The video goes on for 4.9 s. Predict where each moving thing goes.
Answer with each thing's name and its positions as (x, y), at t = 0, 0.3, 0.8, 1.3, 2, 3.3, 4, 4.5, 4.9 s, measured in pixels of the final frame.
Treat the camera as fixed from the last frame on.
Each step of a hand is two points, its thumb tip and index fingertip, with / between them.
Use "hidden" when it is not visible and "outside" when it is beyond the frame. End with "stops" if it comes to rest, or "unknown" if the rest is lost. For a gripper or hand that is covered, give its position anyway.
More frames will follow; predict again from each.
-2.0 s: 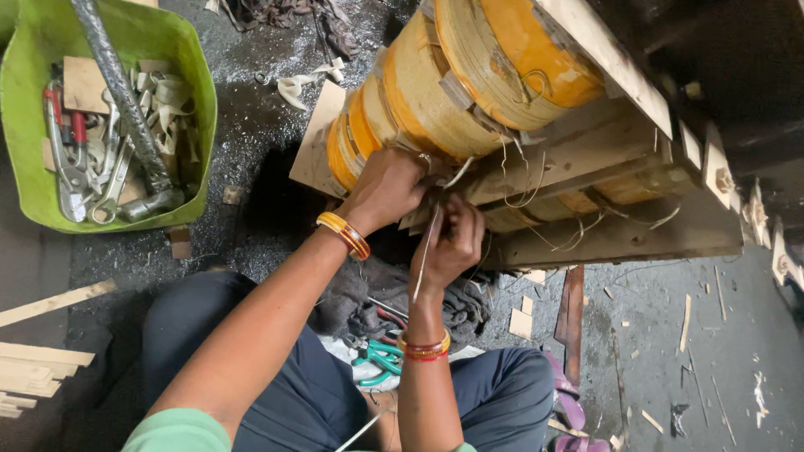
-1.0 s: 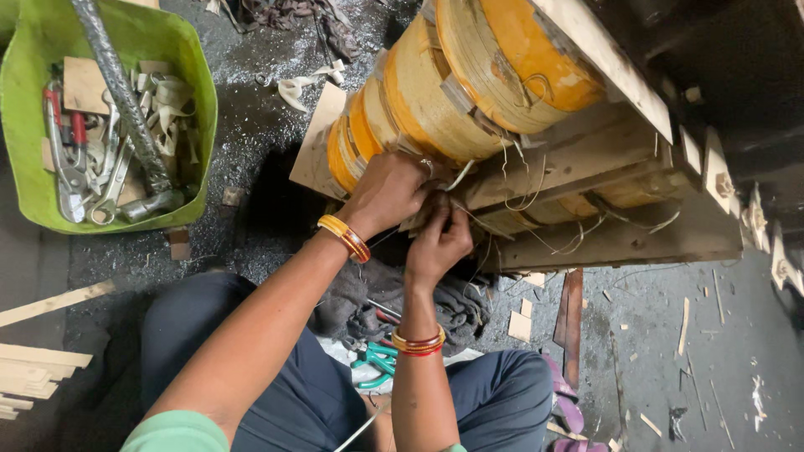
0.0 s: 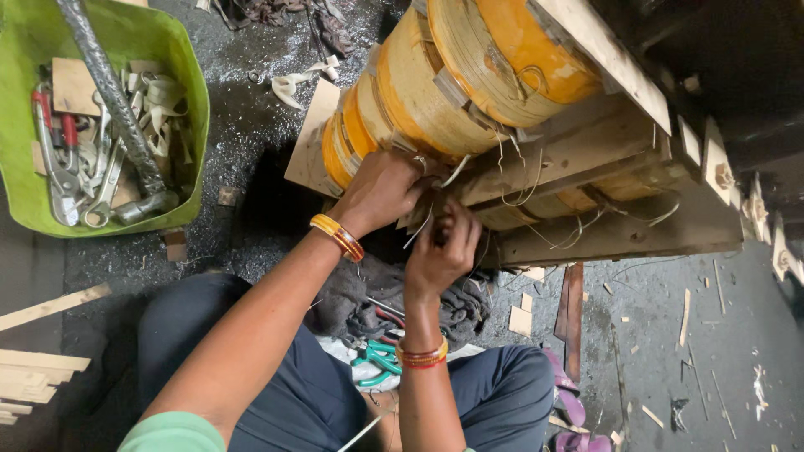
teal-handled wire cutters: (378, 352) (378, 352) (378, 352) (378, 352) (378, 352) (389, 344) (398, 338) (438, 228) (438, 221)
right hand: (443, 209)/(444, 211) (441, 196)/(429, 193) (446, 197)/(441, 193) (435, 203)/(438, 198) (439, 198)/(439, 196) (402, 358)/(408, 338) (400, 344)/(399, 337) (433, 237)/(431, 223) (434, 230)/(432, 217)

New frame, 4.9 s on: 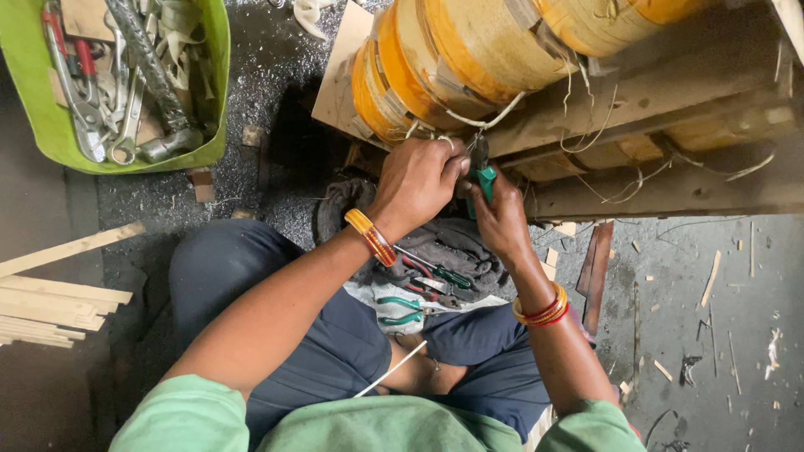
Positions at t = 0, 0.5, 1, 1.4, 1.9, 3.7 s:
teal-handled wire cutters: (481, 172) (480, 173) (394, 284) (384, 301) (360, 292) (353, 276)
white-sleeved coil lead wire: (485, 126) (486, 128) (487, 130) (488, 138) (502, 115) (505, 133)
left hand: (466, 160)/(462, 158) (464, 163)/(461, 162) (471, 155)/(451, 128) (456, 141)/(471, 123) (479, 125)/(485, 108) (450, 95)/(441, 74)
right hand: (470, 185)/(469, 170) (471, 186)/(469, 171) (399, 302)/(406, 293) (399, 320)/(393, 302) (388, 313)/(388, 292) (389, 312)/(390, 274)

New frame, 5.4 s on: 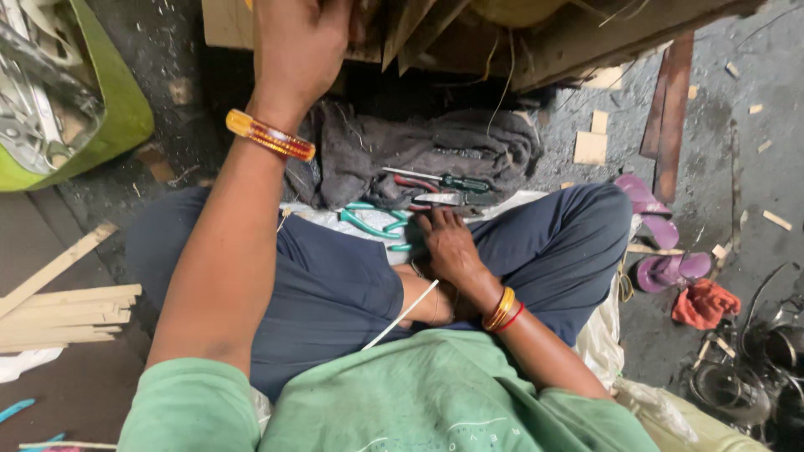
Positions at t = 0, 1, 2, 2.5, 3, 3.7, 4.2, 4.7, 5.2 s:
red and black pliers: (430, 192) (430, 192) (442, 237) (452, 215) (473, 170) (408, 103) (412, 104) (419, 104) (418, 70)
small steel knife: (450, 198) (443, 197) (461, 180) stops
right hand: (426, 258)/(421, 216) (459, 208)/(453, 190) (471, 264)/(459, 246) (666, 316)/(670, 287) (482, 225)/(456, 184) (447, 151)/(419, 106) (435, 142)/(418, 107) (424, 145)/(427, 96) (440, 133)/(481, 71)

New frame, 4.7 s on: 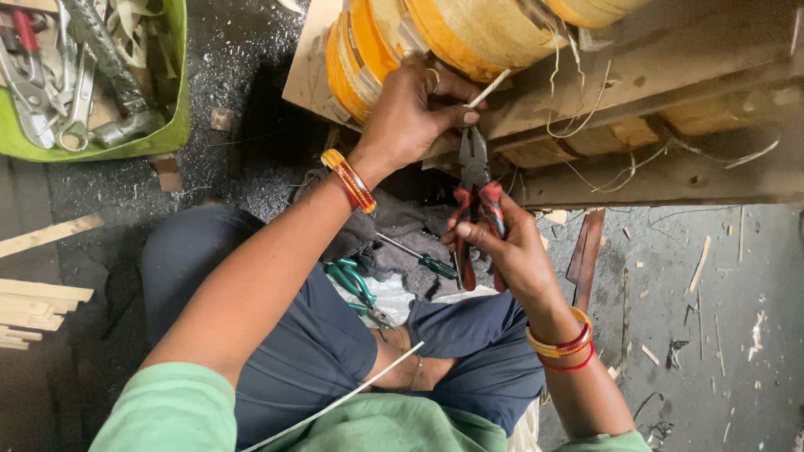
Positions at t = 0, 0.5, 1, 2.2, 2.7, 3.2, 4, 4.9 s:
red and black pliers: (476, 201) (482, 177) (480, 209) (469, 196) (471, 206) (459, 202) (471, 200) (432, 286)
left hand: (471, 118)/(475, 99) (474, 105)/(471, 89) (477, 127)/(480, 108) (465, 112)/(467, 96) (464, 104)/(472, 99) (468, 105)/(465, 95) (458, 99)/(463, 98) (460, 127)/(448, 108)
right hand: (459, 229)/(464, 191) (466, 221)/(520, 189) (498, 256)/(459, 214) (441, 250)/(488, 192) (494, 255)/(448, 225) (444, 253)/(462, 189) (472, 237)/(445, 209) (432, 321)/(418, 307)

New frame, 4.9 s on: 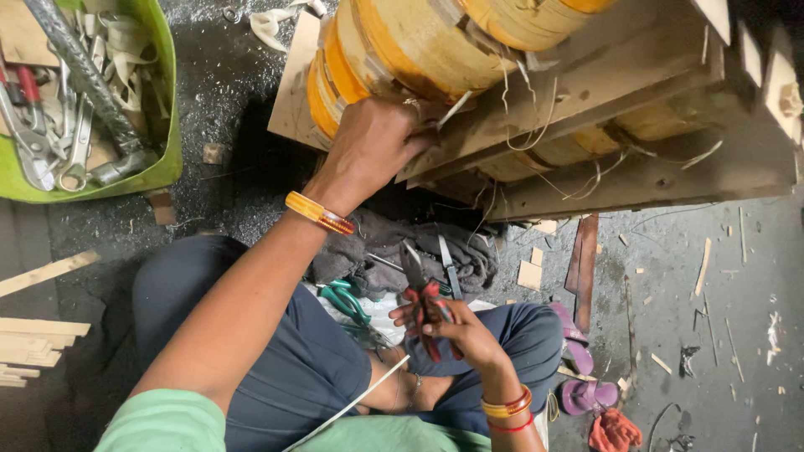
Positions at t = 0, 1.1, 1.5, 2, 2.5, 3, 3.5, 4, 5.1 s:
red and black pliers: (423, 296) (393, 323) stops
small steel knife: (448, 266) (448, 266) (444, 262) (456, 263) (441, 223) hidden hidden hidden (447, 250)
thin coil lead wire: hidden (480, 158) (475, 147) (466, 129) (442, 185) (443, 168) (460, 159) (423, 163) (403, 209)
left hand: (436, 141)/(424, 124) (474, 106)/(463, 123) (427, 200)/(447, 167) (405, 190)/(430, 148) (400, 219)/(422, 227) (433, 193)/(469, 192) (433, 199)/(461, 205) (383, 216)/(402, 235) (356, 302)/(367, 310)
right hand: (426, 331)/(412, 318) (387, 331)/(397, 301) (451, 277)/(453, 270) (452, 280)/(460, 270) (479, 250)/(454, 245) (570, 159)/(545, 153) (522, 133)/(514, 115) (530, 140)/(529, 138) (493, 290)/(495, 266)

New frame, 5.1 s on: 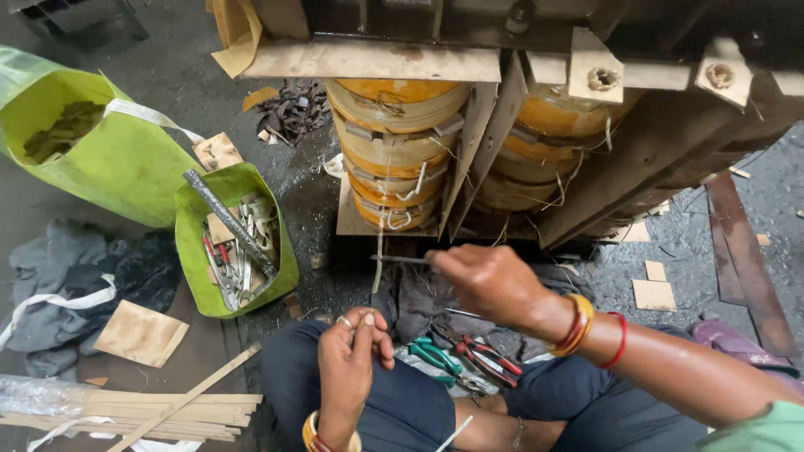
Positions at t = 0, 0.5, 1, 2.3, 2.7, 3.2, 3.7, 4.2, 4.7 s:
small steel knife: (412, 260) (477, 273) (543, 218) hidden hidden (439, 258) (529, 323) (519, 334) (519, 334)
thin coil lead wire: (381, 245) (374, 251) (361, 244) (361, 244) (361, 244) (361, 244) (397, 224) (344, 233) (379, 203)
left hand: (370, 305)/(384, 313) (382, 240)/(392, 253) (429, 235)/(422, 206) (411, 202)/(418, 200) (409, 208)/(417, 211) (404, 269)/(410, 268) (395, 201)/(402, 212) (334, 270)/(348, 262) (375, 233)/(392, 221)
right hand: (454, 278)/(434, 258) (510, 286)/(506, 275) (556, 240)/(551, 231) (464, 209)/(453, 190) (467, 222)/(459, 207) (484, 278)/(477, 264) (537, 334)/(526, 322) (451, 353)/(446, 345) (414, 348)/(418, 334)

